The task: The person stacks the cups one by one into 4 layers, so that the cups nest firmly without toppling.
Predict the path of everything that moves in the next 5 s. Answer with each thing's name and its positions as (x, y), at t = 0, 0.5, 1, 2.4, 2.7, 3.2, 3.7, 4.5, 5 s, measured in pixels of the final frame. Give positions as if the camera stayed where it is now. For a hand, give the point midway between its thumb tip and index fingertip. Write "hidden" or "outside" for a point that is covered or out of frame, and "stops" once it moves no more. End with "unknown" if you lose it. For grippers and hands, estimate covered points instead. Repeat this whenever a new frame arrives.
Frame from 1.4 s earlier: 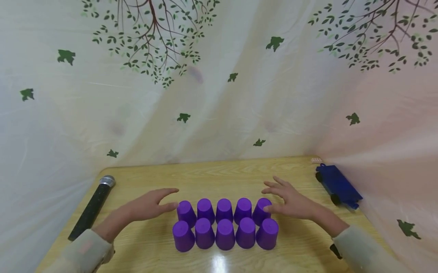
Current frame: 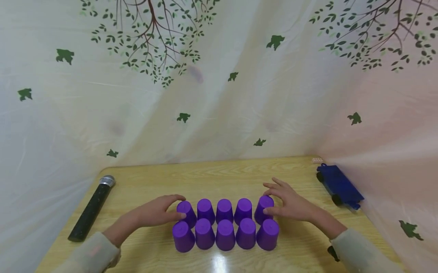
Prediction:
purple plastic cup: (264, 209) (257, 192) (245, 184) (224, 184) stops
purple plastic cup: (186, 212) (186, 212) (186, 212) (186, 212) (187, 212) (187, 212) (187, 212) (185, 210) (184, 202)
right hand: (264, 205) (257, 188) (245, 179) (224, 179) (223, 178) (223, 179) (223, 179) (225, 178) (235, 176)

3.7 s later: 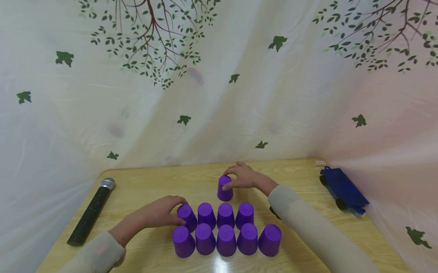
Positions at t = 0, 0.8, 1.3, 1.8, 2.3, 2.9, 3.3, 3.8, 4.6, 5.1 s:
purple plastic cup: (187, 215) (185, 214) (184, 205) (190, 194) (198, 192) (203, 190) (204, 189) (206, 190) stops
left hand: (188, 215) (186, 212) (185, 202) (191, 191) (199, 188) (204, 186) (205, 186) (207, 186) stops
right hand: (224, 182) (226, 181) (236, 179) (245, 206) (245, 210) stops

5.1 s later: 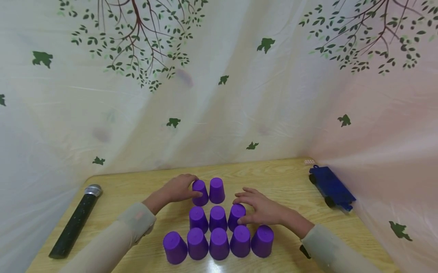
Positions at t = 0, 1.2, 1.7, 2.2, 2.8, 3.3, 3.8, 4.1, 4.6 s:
purple plastic cup: (237, 215) (237, 214) (239, 206) (238, 197) (235, 191) stops
left hand: (201, 188) (188, 185) (184, 206) (193, 210) (197, 211) (199, 213) (199, 216) stops
right hand: (236, 213) (237, 211) (238, 201) (238, 191) (235, 185) (234, 185) stops

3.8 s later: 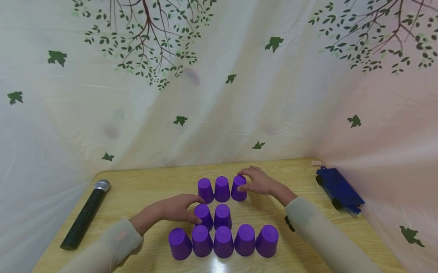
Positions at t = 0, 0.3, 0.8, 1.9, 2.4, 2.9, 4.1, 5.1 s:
purple plastic cup: (203, 216) (203, 216) (203, 216) (194, 210) (187, 202) (186, 196) (189, 193) (189, 192)
left hand: (204, 213) (204, 215) (204, 215) (195, 205) (188, 198) (187, 193) (190, 188) (189, 189)
right hand: (238, 182) (238, 183) (238, 182) (239, 182) (241, 181) (245, 179) (240, 194) (222, 210)

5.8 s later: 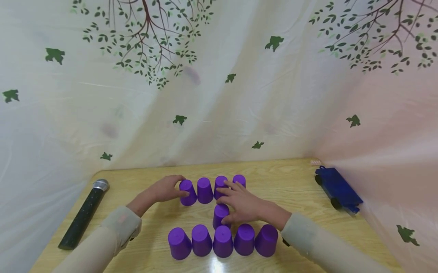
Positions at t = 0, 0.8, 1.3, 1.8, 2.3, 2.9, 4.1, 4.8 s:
purple plastic cup: (222, 215) (225, 208) (226, 198) (225, 189) (227, 176) (230, 171) stops
left hand: (189, 188) (185, 186) (175, 193) (174, 216) (173, 231) (180, 232) (183, 238) (182, 238)
right hand: (221, 213) (226, 202) (226, 193) (227, 184) (227, 170) (230, 165) stops

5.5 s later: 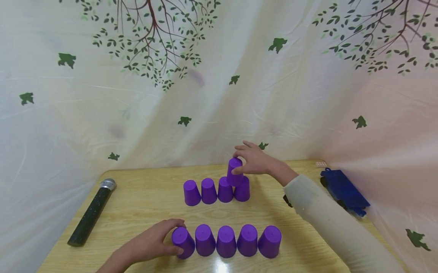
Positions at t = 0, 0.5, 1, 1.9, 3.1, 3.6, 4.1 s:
purple plastic cup: (183, 242) (179, 230) (178, 211) (188, 183) (195, 173) (197, 173) (199, 174)
left hand: (186, 235) (181, 223) (181, 203) (191, 176) (196, 166) (199, 167) (200, 169)
right hand: (234, 166) (234, 165) (234, 165) (269, 220) (269, 238) unknown

